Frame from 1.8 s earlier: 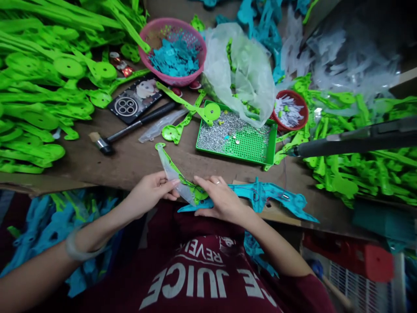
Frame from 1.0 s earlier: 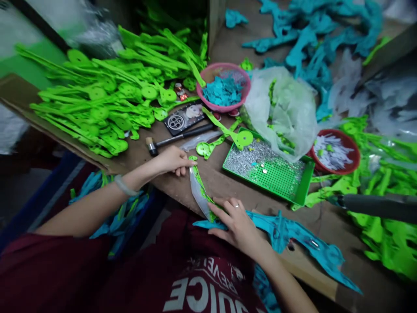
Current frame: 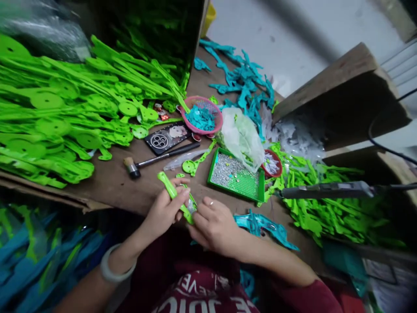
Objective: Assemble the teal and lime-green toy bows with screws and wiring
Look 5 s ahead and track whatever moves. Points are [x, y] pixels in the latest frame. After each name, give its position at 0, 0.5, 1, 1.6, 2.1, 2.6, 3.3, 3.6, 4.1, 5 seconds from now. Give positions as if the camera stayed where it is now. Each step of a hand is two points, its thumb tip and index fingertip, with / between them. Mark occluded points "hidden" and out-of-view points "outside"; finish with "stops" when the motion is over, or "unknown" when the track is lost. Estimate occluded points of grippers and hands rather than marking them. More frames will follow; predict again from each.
teal toy bow body: [253, 223] [256, 229] [254, 230] [250, 228] [249, 231] [249, 231] [269, 230] [277, 229] [267, 220] [276, 222]
lime-green bow limb cover: [177, 198] [210, 197] [204, 199] [188, 198] [189, 199] [188, 199] [194, 203] [197, 205] [191, 205] [191, 205]
green limb with translucent blade: [189, 203] [202, 223] [200, 226] [183, 202] [185, 202] [185, 206] [189, 205] [193, 210] [188, 211] [188, 211]
gray electric screwdriver: [326, 190] [326, 190] [326, 190] [326, 190] [326, 190] [326, 190] [326, 190] [335, 189] [340, 171] [360, 192]
thin red wire with LED: hidden hidden hidden hidden hidden hidden hidden [291, 214] [291, 198] [303, 213]
left hand: [182, 187]/[183, 185] [201, 188]/[191, 174] [205, 195]/[202, 185] [196, 228]/[208, 224] [196, 234]/[209, 224] [204, 238]/[209, 226] [211, 248]/[212, 226] [245, 235]/[248, 219] [265, 234]/[268, 232] [268, 230]/[266, 227]
right hand: [193, 224]/[200, 220] [217, 230]/[217, 218] [210, 244]/[211, 218] [208, 237]/[205, 215] [226, 201]/[220, 223] [192, 162]/[192, 181] [318, 237]/[297, 227] [319, 201]/[312, 189] [307, 178]/[301, 163] [316, 195]/[320, 179]

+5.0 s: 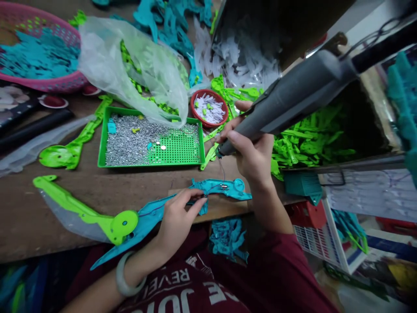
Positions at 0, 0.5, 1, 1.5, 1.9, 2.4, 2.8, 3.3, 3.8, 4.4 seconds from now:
teal toy bow body: [194, 191] [201, 192] [192, 197] [190, 194] [189, 201] [188, 198] [190, 198] [191, 193] [192, 200] [206, 193]
lime-green bow limb cover: [81, 211] [81, 211] [81, 211] [81, 211] [81, 211] [81, 211] [81, 211] [81, 211] [66, 209] [79, 190]
green limb with translucent blade: [74, 223] [74, 223] [74, 223] [74, 223] [74, 223] [74, 223] [74, 223] [74, 223] [53, 221] [90, 222]
gray electric screwdriver: [287, 100] [299, 110] [310, 118] [289, 110] [222, 104] [202, 99] [199, 94] [199, 96] [198, 154] [235, 82]
thin red wire with LED: [222, 167] [229, 169] [218, 177] [216, 175] [172, 128] [160, 124] [167, 123] hidden hidden hidden
left hand: [204, 198]/[203, 195] [205, 202]/[201, 200] [194, 213]/[193, 211] [200, 207]/[201, 202] [176, 227]/[179, 215] [159, 227]/[166, 215] [194, 197]/[194, 190] [199, 205]/[206, 195] [119, 253]/[120, 227] [161, 191]/[168, 174]
right hand: [230, 132]/[237, 103] [249, 136]/[253, 111] [335, 145]/[247, 115] [318, 123]/[231, 116] [183, 109]/[186, 100] [168, 106]/[170, 101] [167, 104]/[165, 99] [167, 106]/[170, 103] [157, 137]/[162, 124] [181, 89]/[190, 86]

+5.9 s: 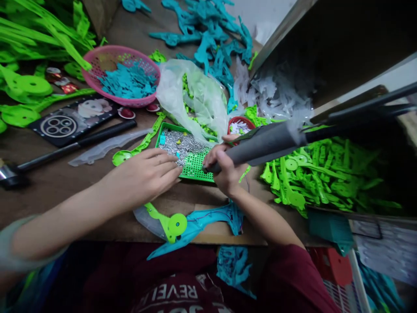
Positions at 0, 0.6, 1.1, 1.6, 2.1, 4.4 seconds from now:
teal toy bow body: [231, 215] [227, 214] [230, 215] [236, 214] [208, 223] [209, 223]
lime-green bow limb cover: [155, 213] [150, 199] [154, 199] [149, 199] [150, 200] [143, 204]
green limb with translucent blade: [147, 222] [142, 206] [146, 206] [140, 206] [141, 207] [135, 212]
gray electric screwdriver: [261, 146] [215, 149] [207, 152] [163, 170] hidden hidden
thin red wire with LED: [248, 184] [236, 185] hidden hidden hidden hidden
left hand: [181, 181]/[184, 177] [162, 242]/[180, 233] [176, 245]/[184, 228] [171, 241]/[179, 225] [172, 241]/[183, 227] [173, 242]/[181, 229]
right hand: [216, 152]/[222, 141] [201, 155]/[210, 146] [202, 150]/[211, 145] unknown

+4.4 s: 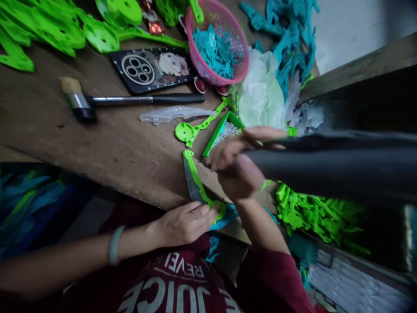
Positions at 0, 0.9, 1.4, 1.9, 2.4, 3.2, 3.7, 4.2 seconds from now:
teal toy bow body: [228, 215] [224, 223] [246, 220] [236, 218] [249, 226] [241, 217] [259, 232] [232, 207]
lime-green bow limb cover: [199, 183] [198, 184] [182, 192] stops
green limb with translucent blade: [194, 189] [192, 190] [173, 201] stops
gray electric screwdriver: hidden hidden [366, 239] [346, 170] stops
thin red wire with LED: hidden hidden hidden [264, 214] [295, 231] [313, 252] [307, 241] [270, 210]
left hand: [209, 223]/[218, 215] [203, 221]/[210, 218] [227, 233]/[240, 223] [232, 230]/[241, 223] [259, 229]/[257, 225] [248, 210]/[239, 209] [262, 229]/[268, 221] [234, 197]/[237, 192]

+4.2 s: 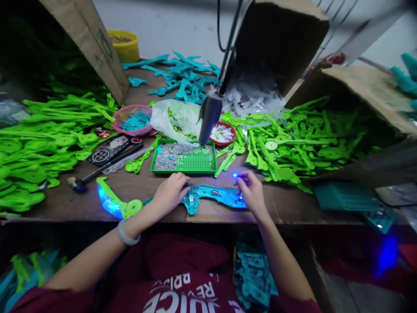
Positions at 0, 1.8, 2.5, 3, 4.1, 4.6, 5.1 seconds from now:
thin red wire with LED: [225, 178] hidden [220, 207] hidden [217, 207] [209, 203] [221, 214]
lime-green bow limb half: hidden hidden hidden hidden [229, 160] [228, 154] [228, 147]
left hand: [186, 187]/[188, 182] [261, 146]/[261, 138] [252, 134]/[250, 129] [270, 179]/[278, 173] [202, 178]/[214, 180] [254, 160]/[252, 152] [243, 157]/[242, 155]
right hand: [236, 178]/[237, 178] [223, 182]/[217, 182] [226, 178]/[220, 175] [224, 188]/[220, 188] [222, 200]/[219, 201] [217, 209]/[212, 208] [233, 202]/[228, 199]

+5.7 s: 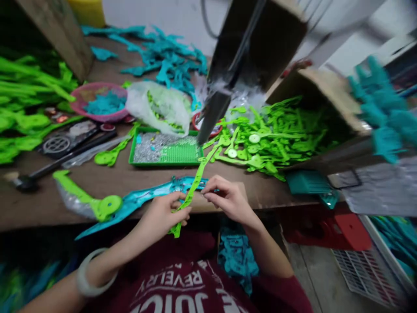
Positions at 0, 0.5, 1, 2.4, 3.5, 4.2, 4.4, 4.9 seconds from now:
thin red wire with LED: [205, 198] hidden hidden [183, 202] [194, 205] [188, 223] stops
lime-green bow limb half: [194, 187] [167, 230] [163, 230] [165, 175] [176, 192] [182, 197] stops
left hand: [194, 211]/[191, 206] [181, 226]/[184, 227] [177, 227]/[176, 234] [169, 188]/[173, 190] [185, 195]/[184, 206] [182, 203]/[170, 218] [179, 202]/[167, 221] [180, 200]/[169, 220]
right hand: [205, 190]/[203, 191] [182, 216]/[177, 220] [176, 216]/[177, 221] [186, 212]/[186, 213] [191, 178]/[188, 181] [193, 201]/[187, 197] [194, 198]/[190, 190] [189, 193]/[188, 194]

